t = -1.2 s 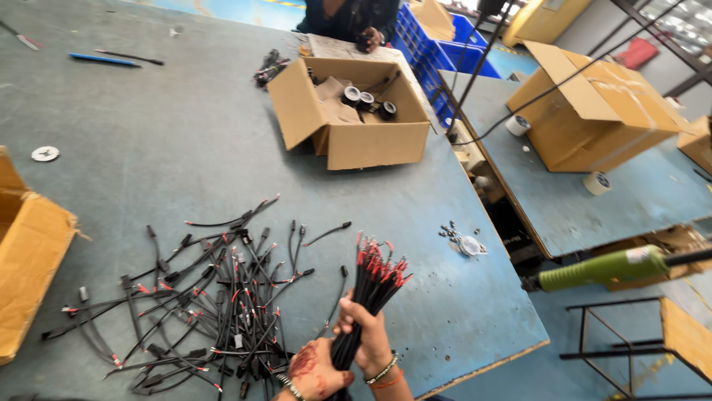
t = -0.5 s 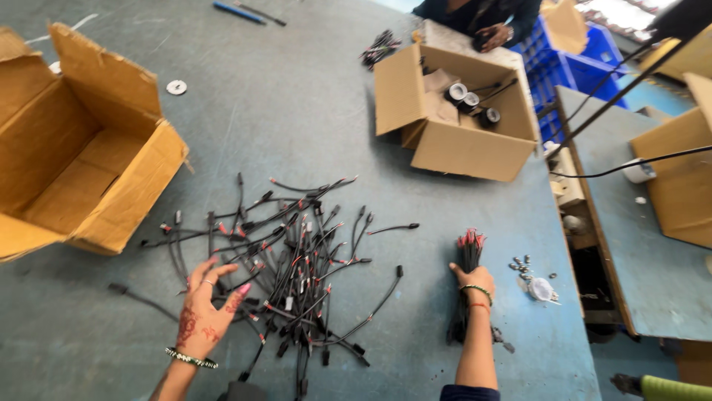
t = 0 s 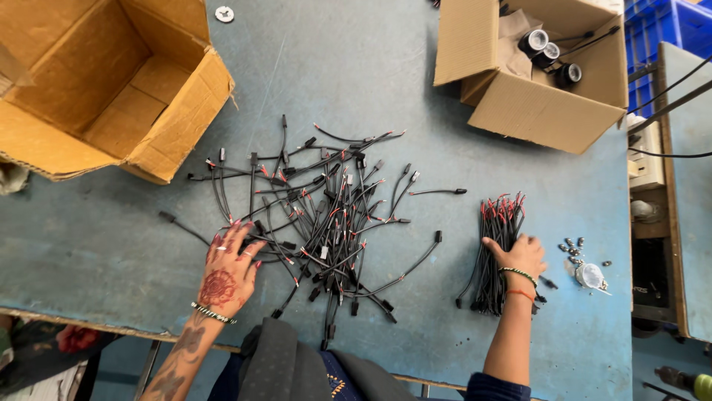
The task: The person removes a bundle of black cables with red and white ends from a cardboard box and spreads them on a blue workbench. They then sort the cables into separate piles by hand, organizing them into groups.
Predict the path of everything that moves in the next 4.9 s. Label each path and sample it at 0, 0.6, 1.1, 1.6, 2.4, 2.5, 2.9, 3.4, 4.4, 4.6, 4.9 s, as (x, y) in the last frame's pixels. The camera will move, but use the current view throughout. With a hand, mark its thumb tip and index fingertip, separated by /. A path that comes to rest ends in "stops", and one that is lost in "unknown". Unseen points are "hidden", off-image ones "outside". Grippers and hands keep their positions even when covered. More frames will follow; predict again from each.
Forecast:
single black cable with connector: (409, 270) (419, 274) (379, 272) stops
small bunch of black cables: (437, 192) (437, 192) (437, 192) (424, 191) (399, 189) (394, 187) (445, 199) (430, 245) (411, 252) (341, 279) (442, 245)
pair of black cables: hidden hidden hidden hidden (294, 261) (292, 263) (326, 273) (248, 259) (259, 291) (311, 293) hidden
left hand: (257, 263)/(263, 242) (281, 262)/(279, 246) (351, 303)/(352, 305) (320, 272)/(314, 265) (307, 268)/(300, 267) (306, 270)/(299, 269) (332, 278)/(325, 268) (257, 260)/(266, 269) (284, 309)/(283, 309) (330, 313)/(322, 313) (309, 289)/(306, 286)
right hand: (484, 239)/(520, 237) (421, 296)/(408, 283) (441, 281)/(441, 276) (438, 205)/(440, 191) (418, 185)/(410, 175) (418, 188)/(417, 181) (451, 217)/(454, 214) (441, 262)/(441, 255) (398, 270)/(399, 262) (343, 293)/(333, 295) (432, 264)/(424, 266)

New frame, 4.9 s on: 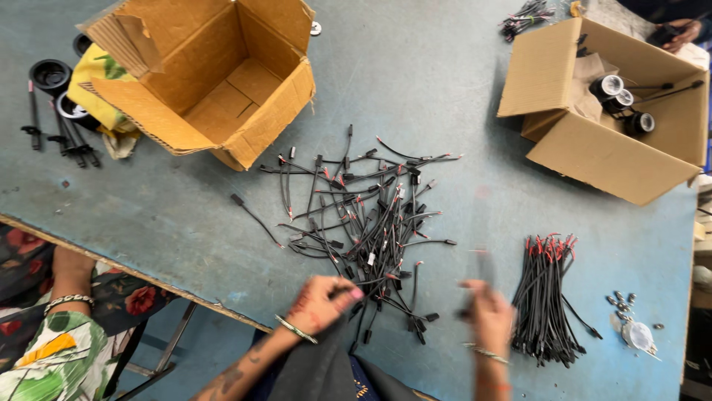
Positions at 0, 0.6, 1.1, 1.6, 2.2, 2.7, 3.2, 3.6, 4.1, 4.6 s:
small bunch of black cables: (484, 273) (530, 242) (405, 154) (422, 154) (380, 157) (379, 130) (307, 163) (356, 146) (337, 168) (397, 125)
small bunch of black cables: (257, 219) (258, 217) (211, 209) (258, 204) (281, 228) (238, 199) (243, 197) (275, 204) (280, 179) (281, 166)
left hand: (355, 290)/(351, 287) (249, 220)/(248, 210) (222, 215)/(225, 204) (265, 197)/(273, 209) (280, 244)/(270, 236) (242, 206)/(252, 215) (245, 187)/(248, 196) (275, 202)/(282, 212) (283, 185)/(290, 182) (285, 173)/(292, 180)
right hand: (475, 289)/(466, 290) (533, 262)/(534, 262) (408, 166)/(415, 159) (426, 171)/(433, 169) (392, 170)/(394, 161) (391, 149)/(388, 160) (326, 178)/(336, 175) (370, 172)/(373, 167) (360, 185)/(365, 181) (398, 144)/(405, 147)

